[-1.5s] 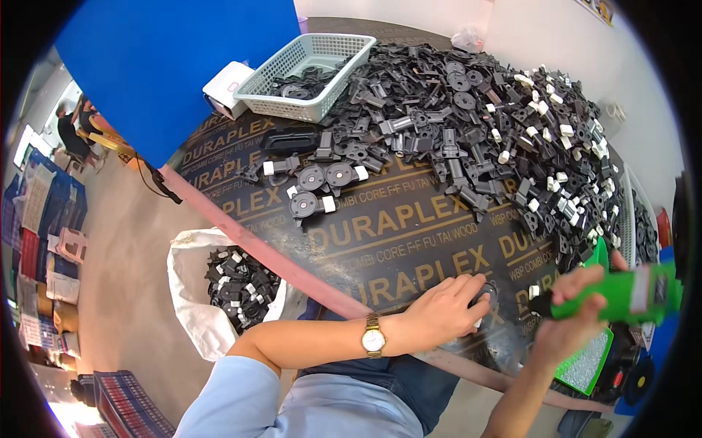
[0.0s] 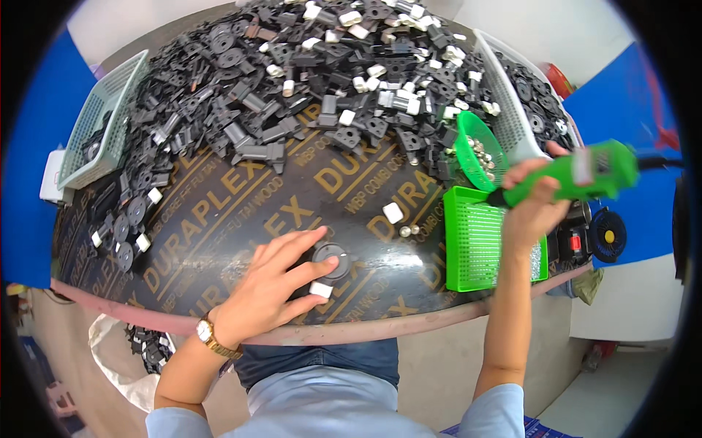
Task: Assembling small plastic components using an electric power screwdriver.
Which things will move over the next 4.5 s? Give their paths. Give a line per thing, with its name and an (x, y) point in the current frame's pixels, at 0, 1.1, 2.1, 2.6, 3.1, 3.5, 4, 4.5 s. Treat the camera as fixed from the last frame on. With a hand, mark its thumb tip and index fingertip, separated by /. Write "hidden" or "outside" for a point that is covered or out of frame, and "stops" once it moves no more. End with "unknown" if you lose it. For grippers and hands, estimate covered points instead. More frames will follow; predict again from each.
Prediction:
green electric screwdriver: (570, 177) (425, 150) (564, 183) (563, 176) (583, 214) (459, 270) (407, 188) (389, 187)
black disc assembly with white tab: (330, 263) (341, 258) (317, 258) stops
left hand: (317, 301)/(333, 263) (329, 296)/(344, 260) (314, 281)/(316, 259) (315, 280)/(317, 259) (322, 285)/(316, 264) (331, 288)/(314, 270) (335, 287)/(316, 269) (331, 281)/(318, 246)
right hand: (556, 181)/(553, 143) (321, 222)/(346, 147) (554, 192)/(544, 153) (545, 179)/(538, 149) (601, 240)/(561, 148) (450, 370)/(393, 173) (302, 236)/(341, 173) (283, 265)/(312, 165)

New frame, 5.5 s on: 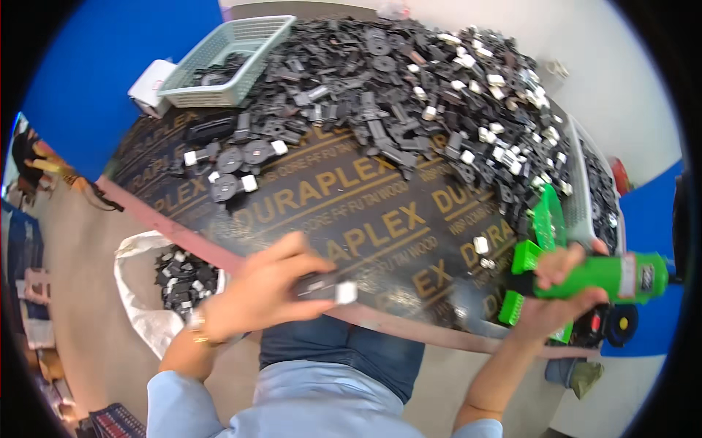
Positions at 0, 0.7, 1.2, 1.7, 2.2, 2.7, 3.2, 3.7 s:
green electric screwdriver: (601, 278) (616, 292) (607, 256) (605, 250) (595, 244) (579, 238) (577, 238) (568, 214)
black disc assembly with white tab: (225, 187) (216, 197) (384, 260) (421, 264) (447, 259) stops
left hand: (318, 306)/(318, 272) (203, 217)/(209, 193) (359, 281)/(367, 265) (393, 289)/(412, 269) (426, 283)/(443, 264) stops
right hand: (601, 298)/(588, 235) (617, 300)/(611, 262) (595, 264)/(595, 230) (590, 246)/(590, 226) (605, 285)/(576, 198) (556, 274)/(528, 192) (549, 286)/(531, 191) (509, 235)/(520, 196)

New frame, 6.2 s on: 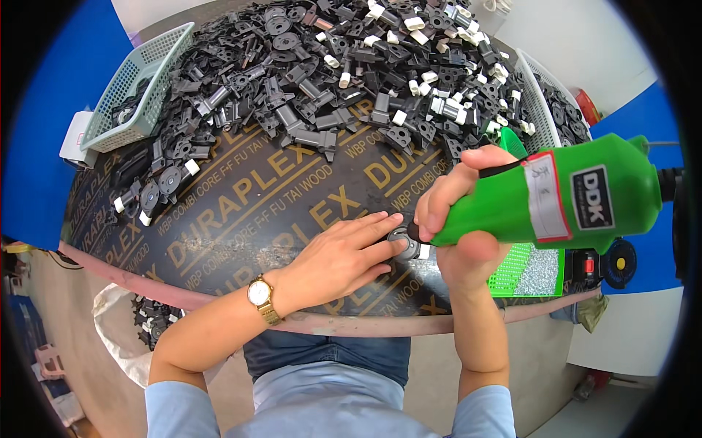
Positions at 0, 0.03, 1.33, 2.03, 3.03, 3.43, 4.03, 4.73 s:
green electric screwdriver: (545, 197) (546, 195) (591, 210) (615, 243) (515, 156) (608, 222) (593, 222) (601, 236)
black disc assembly with white tab: (404, 244) (404, 244) (377, 248) (387, 247) (386, 249) (305, 276) hidden hidden
left hand: (383, 271)/(400, 246) (383, 271)/(400, 246) (376, 272)/(377, 253) (384, 270)/(393, 225) (388, 271)/(398, 226) (298, 301)/(296, 259) (128, 327)/(120, 310) (174, 225)/(157, 187)
right hand: (478, 250)/(462, 143) (473, 246)/(461, 143) (583, 221)/(571, 177) (616, 270)/(588, 181) (457, 211)/(447, 158) (616, 254)/(581, 176) (588, 239)/(574, 193) (601, 243)/(592, 198)

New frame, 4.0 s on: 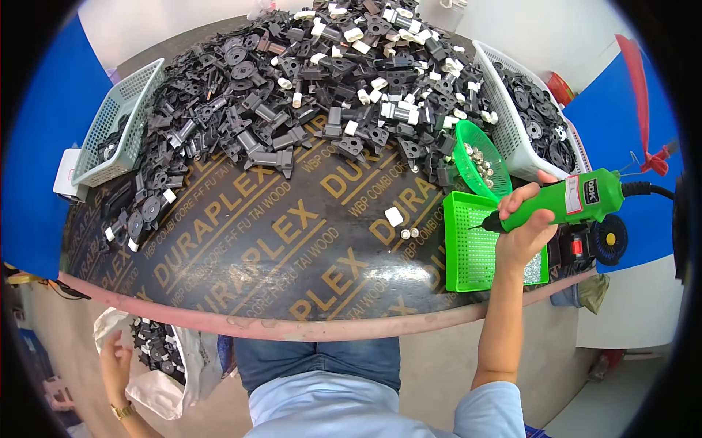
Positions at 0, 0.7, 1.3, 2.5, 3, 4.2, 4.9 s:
green electric screwdriver: (562, 199) (575, 213) (449, 177) (442, 173) (438, 177) (566, 184) (561, 191)
black disc assembly with white tab: (151, 208) (151, 208) (331, 248) (341, 246) (341, 246) (335, 241) (333, 240)
left hand: (126, 348)/(118, 333) (157, 249)/(139, 215) (331, 271)/(337, 250) (339, 267)/(346, 249) (340, 268)/(346, 249) (337, 267)/(327, 249) (329, 263)/(327, 245)
right hand: (555, 217)/(539, 173) (572, 220)/(561, 175) (480, 261)/(389, 119) (419, 265)/(374, 137) (395, 276)/(365, 145) (563, 202)/(536, 156) (549, 205)/(537, 171)

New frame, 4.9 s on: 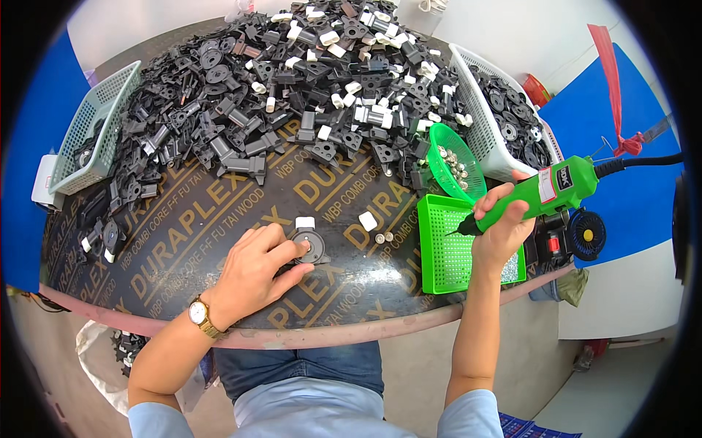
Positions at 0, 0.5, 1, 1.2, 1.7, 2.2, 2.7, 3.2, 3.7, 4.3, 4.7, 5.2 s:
green electric screwdriver: (537, 193) (528, 184) (559, 193) (480, 174) (414, 173) (461, 199) (466, 203) (454, 185) (423, 171) (407, 148) (543, 192) (537, 199)
black disc assembly with white tab: (308, 246) (307, 245) (313, 243) (316, 242) (317, 242) (316, 240) (316, 240) (313, 243) (317, 242) (318, 242) (321, 241) (320, 264)
left hand: (305, 270)/(303, 252) (307, 271)/(301, 251) (311, 265)/(306, 249) (313, 267)/(311, 248) (317, 267)/(311, 247) (315, 265)/(313, 253) (314, 265)/(312, 253) (320, 265)/(318, 225) (320, 267)/(320, 224) (319, 267)/(313, 249) (310, 265)/(310, 250) (318, 286)/(309, 271)
right hand: (526, 207)/(513, 173) (510, 197)/(502, 167) (558, 206)/(525, 155) (511, 233)/(420, 130) (395, 256)/(346, 142) (503, 291)/(403, 133) (533, 270)/(434, 125) (494, 263)/(405, 134) (389, 238)/(360, 144) (317, 192)/(358, 142) (534, 207)/(520, 166) (526, 211)/(515, 173)

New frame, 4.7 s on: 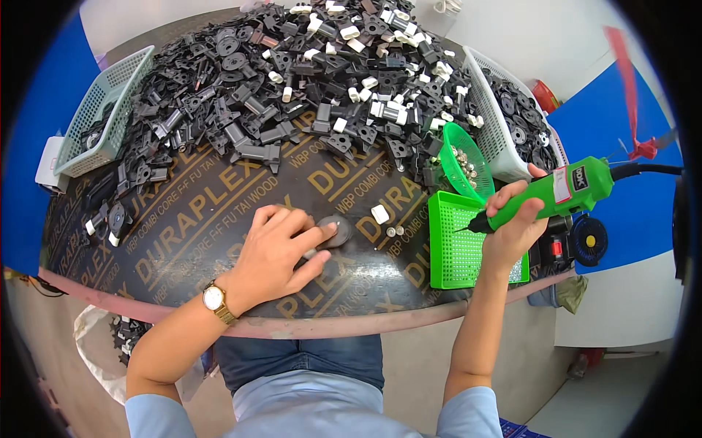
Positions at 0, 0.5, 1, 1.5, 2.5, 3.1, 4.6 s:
green electric screwdriver: (551, 193) (544, 200) (571, 208) (454, 145) (513, 168) (539, 220) (551, 206)
black disc assembly with white tab: (333, 231) (332, 253) (327, 239) (335, 240) (281, 265) hidden hidden
black disc assembly with white tab: (116, 218) (116, 218) (116, 218) (116, 218) (116, 218) (113, 222) (322, 243)
left hand: (321, 254)/(322, 239) (328, 276)/(320, 260) (323, 259)/(323, 240) (329, 261)/(331, 241) (285, 293)/(269, 263) (122, 253)/(110, 227) (306, 289)/(320, 250)
right hand: (543, 206)/(529, 167) (534, 209)/(524, 174) (570, 219)/(550, 169) (417, 207)/(381, 113) (476, 194)/(458, 120) (552, 227)/(528, 175) (539, 230)/(519, 178)

